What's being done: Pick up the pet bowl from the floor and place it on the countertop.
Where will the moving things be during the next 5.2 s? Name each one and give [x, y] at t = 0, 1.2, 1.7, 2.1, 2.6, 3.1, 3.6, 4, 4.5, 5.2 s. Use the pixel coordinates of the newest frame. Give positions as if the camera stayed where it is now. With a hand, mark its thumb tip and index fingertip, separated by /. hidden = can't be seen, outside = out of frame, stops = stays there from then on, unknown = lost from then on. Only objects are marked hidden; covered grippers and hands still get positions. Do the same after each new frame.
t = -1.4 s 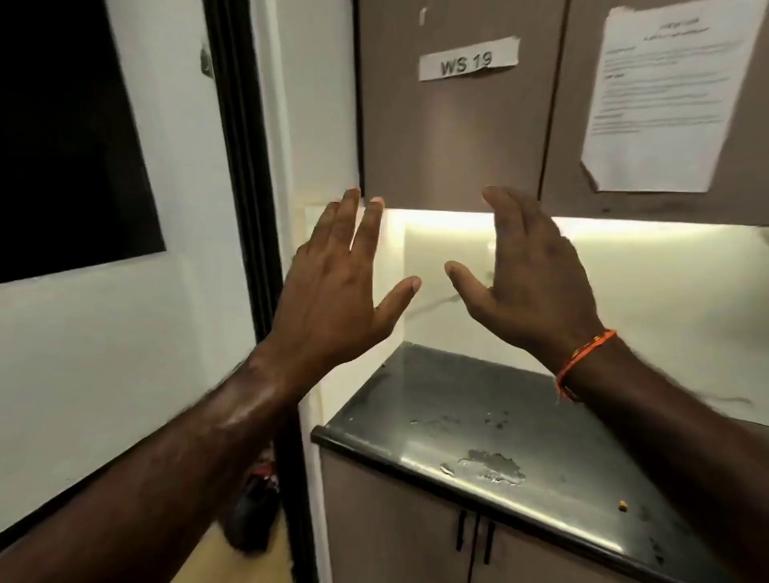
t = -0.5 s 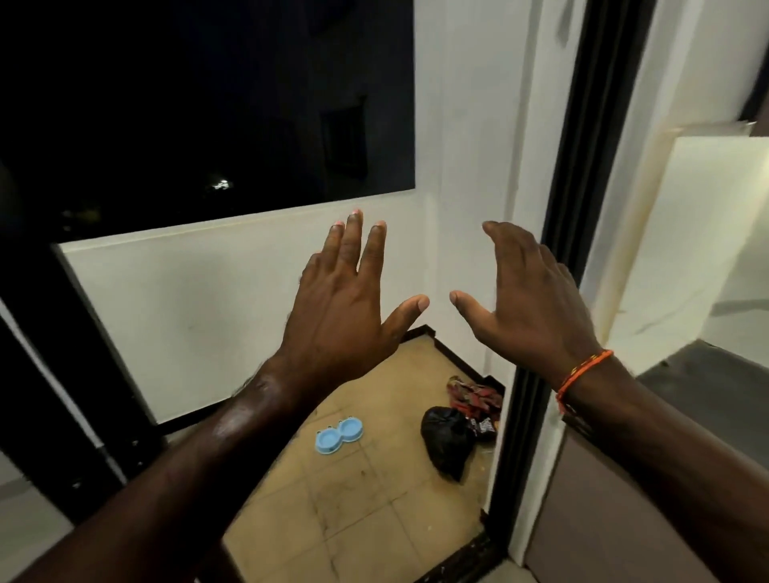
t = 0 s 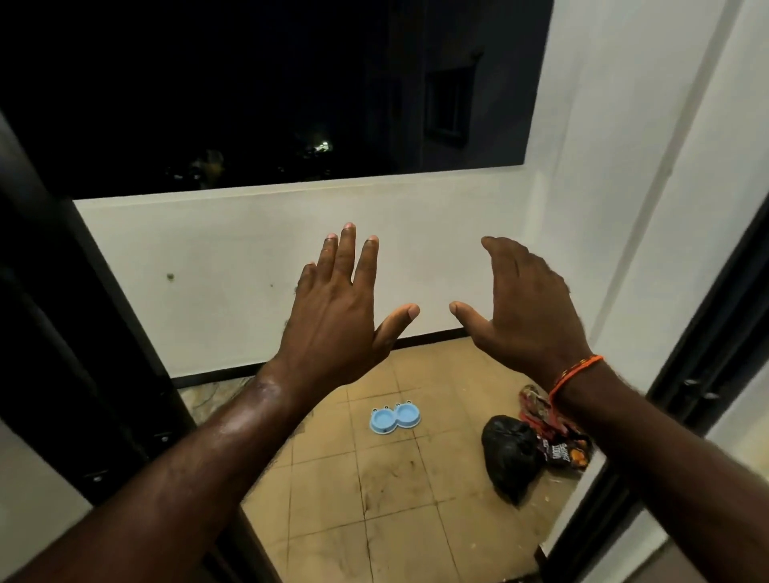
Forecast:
blue frog-shaped double pet bowl: [395, 418] [395, 418] [395, 418] [395, 418] [394, 416] [392, 384] [402, 303] [432, 227] [497, 189] [565, 206]
left hand: [414, 303]/[370, 234] [394, 287]/[372, 274] [386, 324]/[368, 320] [385, 395]/[369, 379] [389, 426]/[374, 404] [385, 394]/[370, 374] [392, 313]/[377, 293] [416, 237]/[409, 206] [473, 206]/[473, 177] [543, 230]/[587, 194]
right hand: [456, 304]/[490, 243] [413, 296]/[421, 275] [406, 333]/[411, 319] [402, 388]/[407, 373] [404, 422]/[407, 399] [404, 391]/[409, 369] [412, 310]/[423, 292] [443, 244]/[463, 222] [501, 210]/[541, 188] [546, 236]/[615, 215]

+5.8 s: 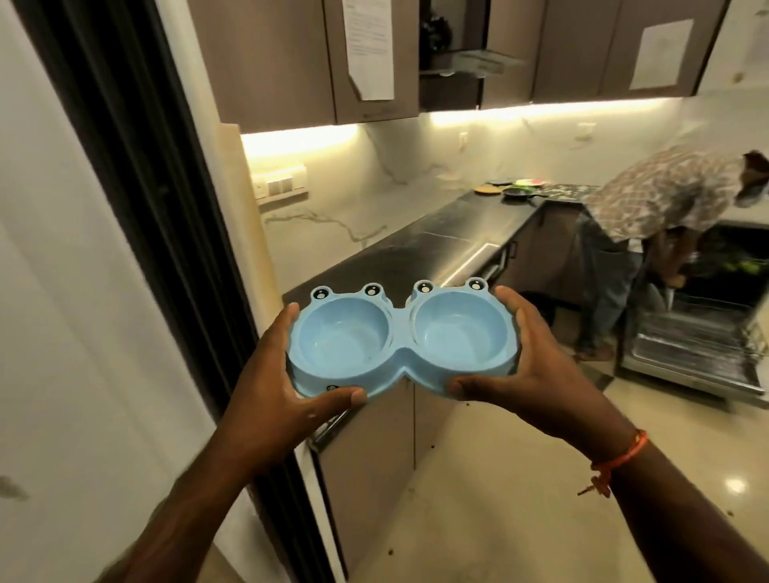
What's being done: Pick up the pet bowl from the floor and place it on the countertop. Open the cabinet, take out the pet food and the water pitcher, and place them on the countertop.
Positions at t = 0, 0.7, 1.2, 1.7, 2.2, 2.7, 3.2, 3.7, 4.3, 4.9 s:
blue frog-shaped double pet bowl: [402, 338] [467, 257] [441, 224] [417, 228] [391, 262] [389, 275] [403, 253] hidden hidden hidden
brown cabinet door with instruction sheet: [375, 54] [375, 54] [375, 54] [375, 54] [375, 54] [375, 54] [375, 54] [375, 54] outside [447, 3]
left hand: [370, 399]/[309, 303] [448, 291]/[418, 239] [432, 244]/[391, 222] [413, 257]/[374, 236] [390, 291]/[358, 277] [388, 300]/[355, 291] [370, 216]/[335, 195] [366, 127]/[350, 82] [343, 122]/[340, 69] [439, 73]/[439, 31]
right hand: [445, 397]/[485, 293] [487, 295]/[514, 239] [459, 253]/[474, 215] [431, 252]/[422, 220] [406, 279]/[386, 262] [402, 291]/[388, 271] [380, 213]/[374, 183] [361, 127]/[366, 74] [359, 113]/[354, 73] [421, 120]/[433, 66]

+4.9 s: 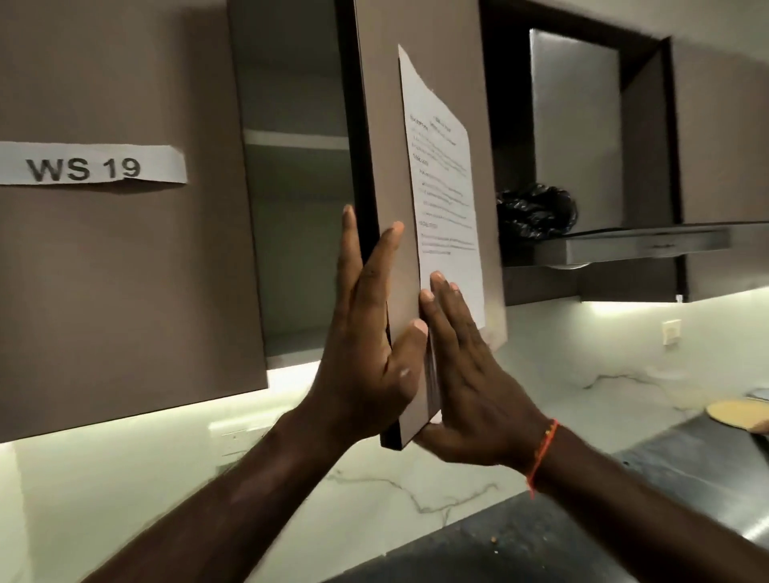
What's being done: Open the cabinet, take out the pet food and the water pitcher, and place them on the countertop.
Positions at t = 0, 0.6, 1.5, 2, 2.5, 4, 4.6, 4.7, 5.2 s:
brown cabinet door with instruction sheet: [430, 168] [588, 108] [520, 220] stops
brown cabinet door labeled WS 19: [120, 180] [120, 180] [120, 180] [120, 180] [62, 177] outside hidden hidden hidden
left hand: [420, 317]/[395, 229] outside/[740, 111] [648, 307]/[621, 220] [296, 322]/[252, 231] [221, 346]/[192, 267] unknown
right hand: [403, 412]/[426, 294] [754, 118]/outside [648, 251]/[693, 180] [324, 325]/[358, 237] [198, 317]/[239, 245] unknown

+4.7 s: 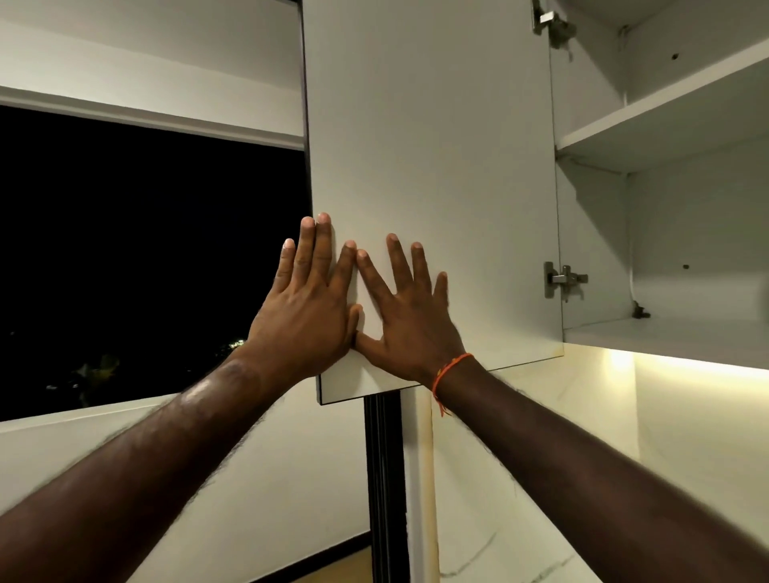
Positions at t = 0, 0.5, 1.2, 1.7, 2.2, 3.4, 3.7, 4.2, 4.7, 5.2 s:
left hand: [361, 298]/[341, 233] [480, 280]/[470, 206] outside unknown
right hand: [346, 318]/[366, 249] [452, 324]/[475, 239] unknown

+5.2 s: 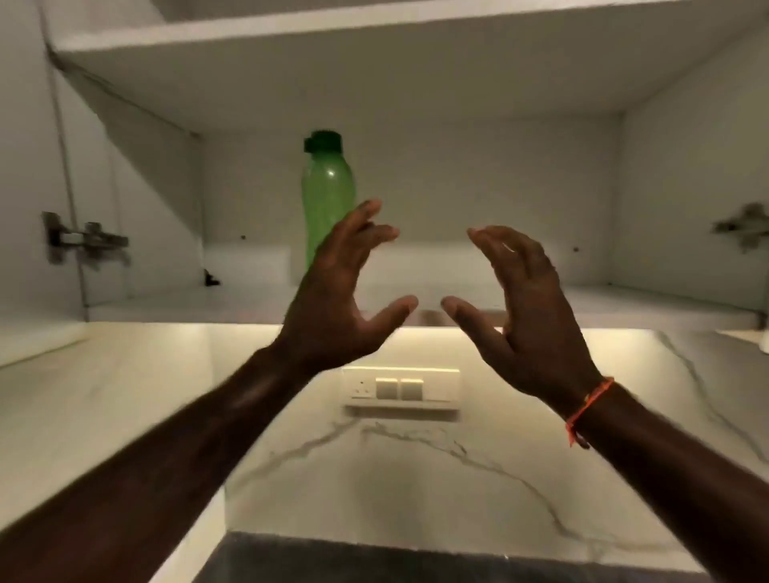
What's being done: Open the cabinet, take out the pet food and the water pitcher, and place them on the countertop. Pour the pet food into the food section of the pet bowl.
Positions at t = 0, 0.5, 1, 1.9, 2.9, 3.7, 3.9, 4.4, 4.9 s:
green water bottle: [327, 204] [327, 204] [316, 212] [248, 541] outside stops
left hand: [415, 300]/[392, 231] [319, 273]/[284, 193] [327, 273]/[296, 198] outside/[212, 513] outside outside outside outside outside
right hand: [451, 297]/[474, 230] [320, 257]/[365, 194] [294, 247]/[338, 201] outside/[269, 518] outside outside outside outside outside

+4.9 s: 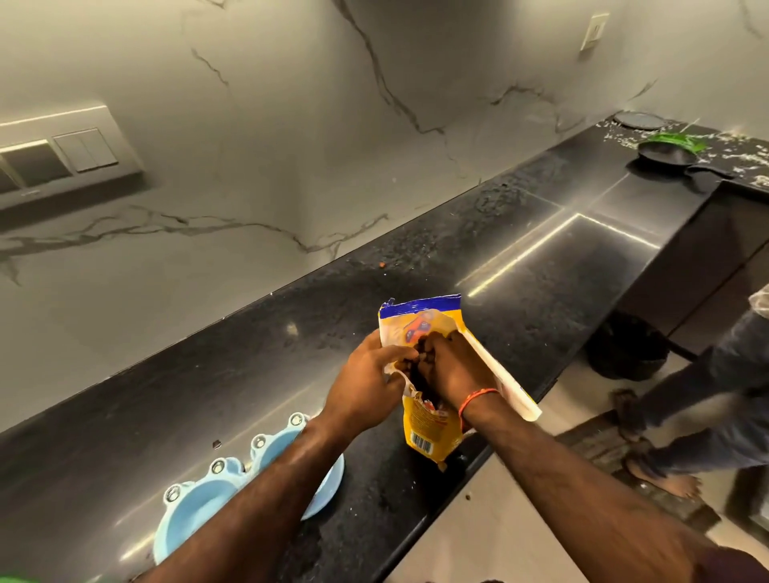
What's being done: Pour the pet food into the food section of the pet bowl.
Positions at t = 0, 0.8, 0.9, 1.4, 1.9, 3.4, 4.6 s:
yellow pet food bag: [433, 375] [447, 366] [447, 366] [447, 366] [447, 366] [432, 376] [442, 371]
handful of brown kibble: [424, 358] [346, 384] [309, 407] [272, 461] [274, 482] [280, 468] [280, 468]
handful of brown kibble: hidden hidden hidden hidden hidden [421, 367] [304, 408]
left hand: [391, 377]/[418, 351] [317, 372]/[330, 361] [281, 382]/[310, 388] [226, 449]/[255, 444] [246, 461]/[261, 451] [408, 362]/[390, 348] [247, 403]/[254, 407]
right hand: [413, 358]/[421, 355] [326, 368]/[325, 361] [292, 390]/[292, 388] [258, 445]/[254, 443] [281, 457]/[262, 471] [422, 353]/[424, 355] [290, 391]/[282, 390]

